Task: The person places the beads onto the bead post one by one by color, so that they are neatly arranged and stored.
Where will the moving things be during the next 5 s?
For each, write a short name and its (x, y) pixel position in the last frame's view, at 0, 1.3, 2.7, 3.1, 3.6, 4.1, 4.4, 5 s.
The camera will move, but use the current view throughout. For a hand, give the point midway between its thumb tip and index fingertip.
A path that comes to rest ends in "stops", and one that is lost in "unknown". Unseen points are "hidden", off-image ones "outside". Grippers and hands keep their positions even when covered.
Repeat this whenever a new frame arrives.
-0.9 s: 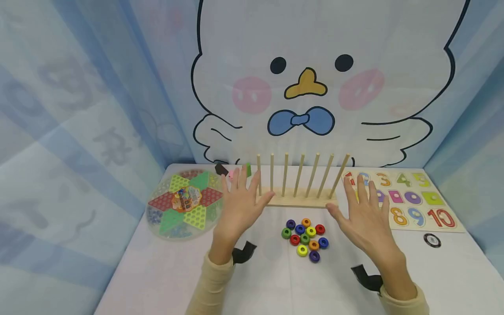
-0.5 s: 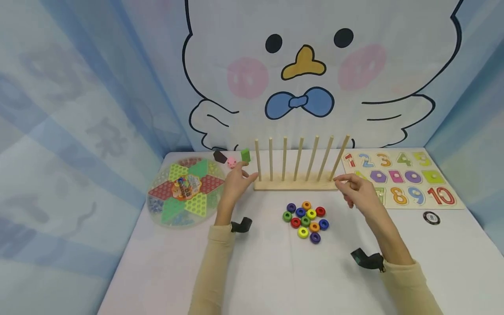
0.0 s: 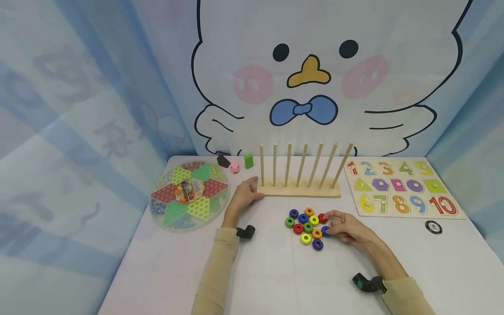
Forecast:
blue bead: (325, 231) (328, 223) (256, 188) stops
right hand: (325, 225) (324, 221) (262, 149) (294, 178) (323, 207) (308, 214) (303, 216) (302, 217)

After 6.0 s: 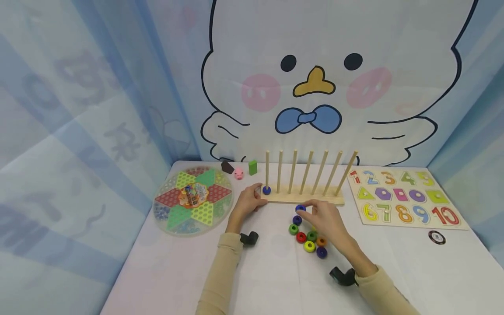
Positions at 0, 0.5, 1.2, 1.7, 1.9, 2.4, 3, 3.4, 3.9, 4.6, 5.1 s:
blue bead: (300, 208) (268, 147) (269, 184) stops
red bead: (327, 225) (327, 225) (327, 225) (327, 225) (327, 225) (327, 225) (327, 225) (328, 219) (309, 168) (284, 147) (279, 188)
right hand: (300, 208) (271, 151) (269, 156) (301, 180) (318, 193) (327, 217) (326, 224) (326, 217) (309, 170) (283, 148) (283, 153)

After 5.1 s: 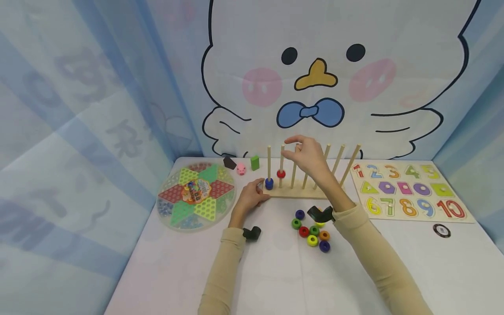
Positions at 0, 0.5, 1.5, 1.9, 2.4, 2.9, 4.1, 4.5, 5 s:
red bead: (304, 231) (304, 231) (304, 231) (304, 231) (303, 230) (297, 189) (282, 154) (281, 181) (281, 181)
right hand: (285, 148) (298, 181) (307, 225) (305, 230) (304, 230) (298, 190) (285, 147) (294, 158) (311, 194)

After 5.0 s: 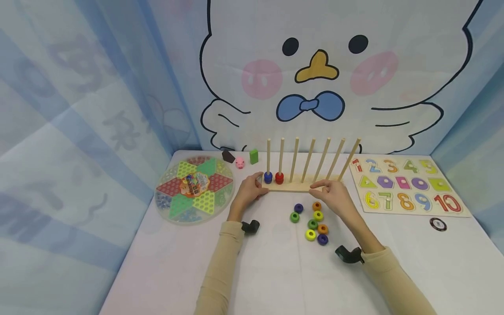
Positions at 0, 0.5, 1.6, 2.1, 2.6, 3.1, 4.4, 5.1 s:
orange bead: (317, 207) (316, 207) (310, 191) (299, 150) (300, 134) (295, 147) (291, 180) (291, 180)
right hand: (310, 188) (316, 204) (308, 191) (300, 151) (299, 135) (296, 141) (324, 225) (323, 225)

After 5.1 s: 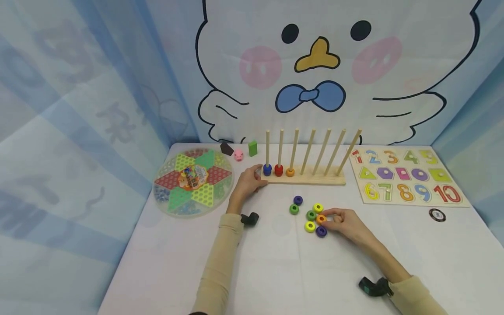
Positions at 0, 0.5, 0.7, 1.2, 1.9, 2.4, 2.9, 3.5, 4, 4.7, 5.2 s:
orange bead: (321, 219) (317, 205) (308, 182) (297, 131) (297, 130) (291, 168) stops
yellow bead: (318, 207) (318, 207) (318, 207) (318, 207) (318, 207) (318, 207) (318, 207) (318, 208) (319, 204) (317, 131) (314, 128)
right hand: (322, 218) (317, 203) (309, 182) (298, 132) (297, 131) (306, 141) (314, 180) (318, 207) (317, 204) (315, 135) (313, 131)

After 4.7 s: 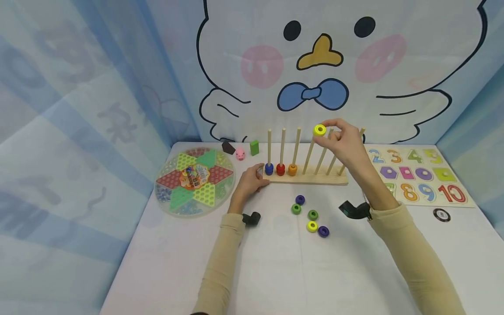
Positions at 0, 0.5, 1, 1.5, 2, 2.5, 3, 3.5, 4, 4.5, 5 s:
yellow bead: (320, 129) (317, 126) (316, 128) (304, 172) stops
yellow bead: (312, 227) (312, 227) (312, 227) (312, 227) (312, 227) (312, 225) (313, 227) (316, 197) (328, 127) (319, 124) (305, 166)
right hand: (318, 133) (315, 129) (315, 130) (317, 150) (309, 208) (312, 225) (311, 228) (314, 198) (326, 130) (317, 127) (320, 130)

